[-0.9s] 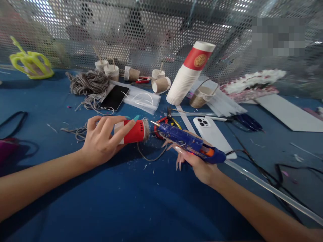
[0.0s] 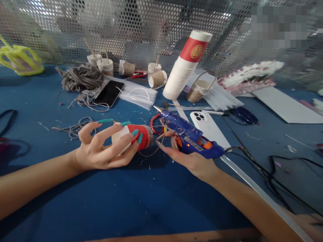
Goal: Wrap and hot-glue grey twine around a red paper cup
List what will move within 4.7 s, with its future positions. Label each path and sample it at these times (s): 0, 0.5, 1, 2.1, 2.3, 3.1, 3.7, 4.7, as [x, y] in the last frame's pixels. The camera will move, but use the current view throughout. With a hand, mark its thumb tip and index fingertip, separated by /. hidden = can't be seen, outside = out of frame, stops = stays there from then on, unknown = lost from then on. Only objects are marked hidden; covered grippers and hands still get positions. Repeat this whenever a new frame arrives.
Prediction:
red and white paper cup: [134, 137] [136, 141] [135, 140] [136, 138] [125, 123] [128, 129] stops
blue hot glue gun: [189, 135] [184, 137] [181, 139] [186, 130] [189, 127] [187, 137] [186, 145] [185, 146]
left hand: [123, 138]/[136, 144] [127, 141]/[138, 150] [126, 141]/[139, 151] [126, 139]/[135, 144] [124, 128]/[120, 111] [120, 130]/[126, 128] [122, 132]/[129, 132] [116, 128]/[123, 125]
right hand: [162, 146]/[163, 137] [159, 148]/[161, 136] [159, 149]/[162, 139] [164, 139]/[171, 133] [171, 129]/[178, 144] unknown

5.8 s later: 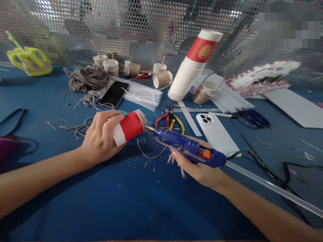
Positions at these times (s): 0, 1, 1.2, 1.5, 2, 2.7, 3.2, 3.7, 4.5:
blue hot glue gun: [189, 147] [183, 125] [185, 128] [185, 128] [185, 128] [185, 128] [185, 128] [185, 128] hidden
grey twine strand: [150, 157] [150, 158] [143, 154] [144, 147] [147, 149] [154, 131] [144, 123] [155, 135] [155, 140]
left hand: [127, 132]/[124, 114] [128, 128]/[120, 109] [130, 129]/[119, 108] [131, 131]/[122, 109] [123, 135]/[132, 112] [135, 137]/[132, 114] [126, 142]/[133, 105] [137, 144]/[126, 99] [138, 146]/[131, 108]
right hand: [172, 148]/[176, 155] [177, 135]/[180, 127] [137, 161]/[150, 149] [148, 151]/[150, 154] [154, 152]/[154, 151] [165, 131]/[163, 128] [149, 114]/[140, 107] [145, 116]/[137, 110] [141, 133]/[135, 122]

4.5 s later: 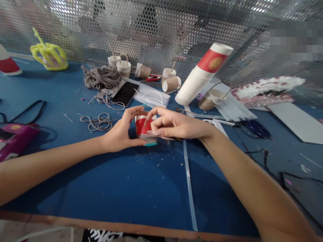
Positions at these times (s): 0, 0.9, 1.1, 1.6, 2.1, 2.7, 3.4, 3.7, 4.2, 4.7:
left hand: [147, 144]/[145, 109] [147, 143]/[146, 110] [146, 143]/[147, 110] [140, 130]/[147, 111] [139, 133]/[147, 111] [139, 132]/[146, 112] [139, 133]/[146, 112] [141, 133]/[147, 113] stops

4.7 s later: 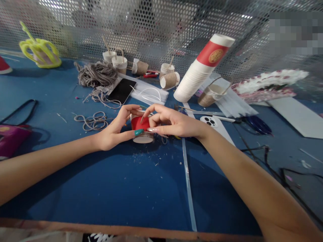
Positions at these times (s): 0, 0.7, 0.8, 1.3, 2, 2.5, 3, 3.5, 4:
left hand: [138, 131]/[142, 109] [139, 133]/[140, 110] [138, 132]/[140, 110] [135, 132]/[139, 111] [132, 133]/[139, 110] [142, 142]/[143, 107] [140, 140]/[139, 106] stops
right hand: [152, 130]/[145, 120] [150, 129]/[144, 120] [150, 129]/[144, 120] [151, 128]/[145, 120] [151, 129]/[144, 121] [150, 130]/[144, 121] [151, 128]/[144, 119] [147, 123]/[143, 116] [148, 127]/[143, 118]

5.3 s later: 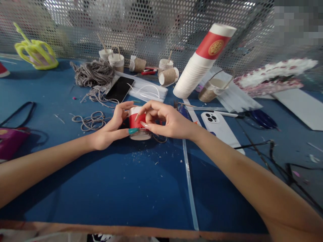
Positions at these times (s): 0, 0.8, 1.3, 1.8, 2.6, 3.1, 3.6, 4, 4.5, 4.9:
red and white paper cup: [138, 123] [138, 123] [139, 118] [138, 120] [135, 130] [135, 131] [135, 132] [135, 131] [136, 127] [138, 121]
grey twine strand: [160, 140] [160, 140] [132, 157] [139, 155] [136, 163] [137, 164] [136, 164] [137, 163] [137, 162] [138, 160]
left hand: [132, 130]/[135, 104] [137, 144]/[134, 106] [140, 139]/[132, 104] [135, 132]/[135, 102] [140, 149]/[133, 114] [142, 151]/[136, 114] [142, 151]/[135, 115] [142, 150]/[134, 117] [141, 147]/[130, 115] [141, 140]/[130, 114]
right hand: [145, 125]/[140, 117] [147, 124]/[141, 116] [143, 161]/[126, 152] [176, 172]/[161, 155] [138, 146]/[141, 122] [142, 144]/[141, 122] [142, 143]/[140, 122] [142, 144]/[140, 121] [146, 142]/[144, 115] [150, 137]/[148, 107]

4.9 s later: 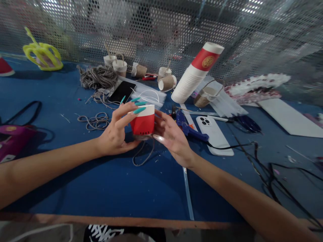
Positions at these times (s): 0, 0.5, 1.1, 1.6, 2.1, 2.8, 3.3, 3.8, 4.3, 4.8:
blue hot glue gun: [187, 128] [187, 128] [187, 128] [187, 128] [183, 125] [188, 123] [207, 126] [197, 136] [186, 146] [196, 147]
grey twine strand: [143, 155] [142, 154] [139, 153] [143, 156] [143, 156] [145, 154] [146, 154] [146, 154] [146, 155] [150, 152]
left hand: [144, 139]/[138, 115] [144, 136]/[136, 106] [142, 137]/[141, 108] [141, 135]/[135, 105] [142, 138]/[140, 107] [138, 133]/[140, 102] [141, 134]/[146, 105] [145, 134]/[140, 108] stops
right hand: [154, 136]/[151, 109] [149, 142]/[153, 108] [142, 151]/[156, 104] [160, 153]/[157, 112] [189, 132]/[184, 114] [189, 129]/[190, 125] [191, 128]/[190, 147] unknown

